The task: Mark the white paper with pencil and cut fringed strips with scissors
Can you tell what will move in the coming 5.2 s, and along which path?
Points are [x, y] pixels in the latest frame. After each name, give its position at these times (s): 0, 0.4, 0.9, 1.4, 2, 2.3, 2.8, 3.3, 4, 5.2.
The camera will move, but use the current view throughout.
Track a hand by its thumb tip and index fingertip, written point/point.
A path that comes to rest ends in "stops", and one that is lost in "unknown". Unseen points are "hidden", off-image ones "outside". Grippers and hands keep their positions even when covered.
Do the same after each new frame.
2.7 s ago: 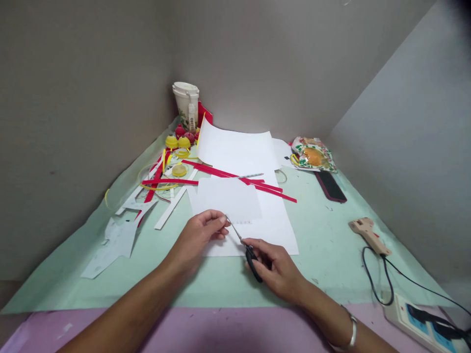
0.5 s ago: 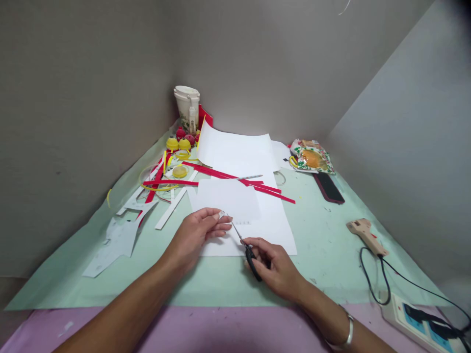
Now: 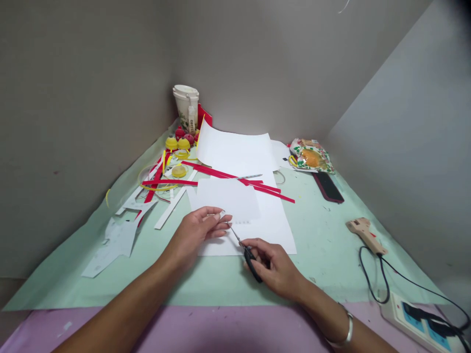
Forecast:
black-handled scissors: [244, 247] [245, 247] [248, 252] [250, 258] [250, 258] [250, 258] [250, 259] [250, 258] [250, 260] [249, 264]
small white paper piece: [222, 214] [224, 216] [224, 217] [229, 225] [231, 227] [231, 227] [231, 227] [231, 228] [231, 234] [230, 238]
left hand: [224, 214]/[224, 213] [226, 215]/[224, 216] [225, 216]/[223, 219] [231, 222]/[229, 228] [234, 224]/[232, 232] [235, 225]/[233, 232] [234, 225]/[233, 232] [234, 225]/[232, 233] [234, 230]/[231, 237] [231, 237]/[229, 242]
right hand: [250, 264]/[239, 247] [250, 264]/[241, 248] [250, 268]/[242, 253] [255, 275]/[245, 261] [253, 275]/[244, 259] [253, 275]/[244, 259] [253, 273]/[244, 259] [254, 273]/[244, 258] [253, 272]/[245, 260] [252, 276]/[242, 265]

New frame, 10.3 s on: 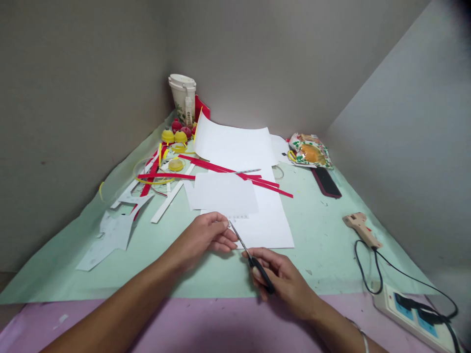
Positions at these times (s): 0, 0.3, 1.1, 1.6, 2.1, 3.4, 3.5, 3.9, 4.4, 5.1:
small white paper piece: [229, 225] [229, 224] [226, 217] [225, 214] [227, 215] [231, 219] [231, 219] [231, 219] [226, 217] [230, 221]
left hand: [232, 224]/[231, 228] [232, 225]/[230, 229] [229, 215]/[229, 224] [225, 215]/[224, 219] [227, 217]/[227, 219] [230, 222]/[230, 221] [230, 223]/[230, 221] [232, 222]/[232, 223] [227, 217]/[228, 222] [232, 221]/[231, 226]
right hand: [254, 265]/[241, 258] [254, 264]/[242, 260] [250, 266]/[243, 259] [248, 269]/[242, 257] [249, 275]/[239, 252] stops

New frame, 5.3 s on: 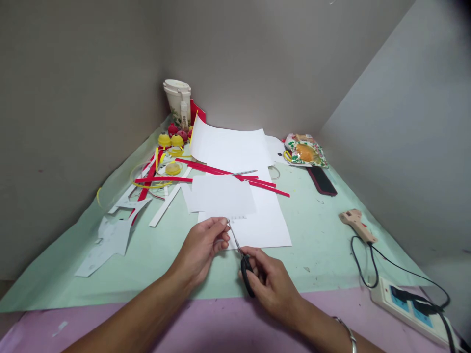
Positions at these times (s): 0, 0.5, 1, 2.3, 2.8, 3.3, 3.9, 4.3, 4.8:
right hand: [248, 274]/[237, 256] [248, 275]/[237, 256] [247, 274]/[238, 257] [247, 270]/[238, 254] [255, 267]/[245, 246] stops

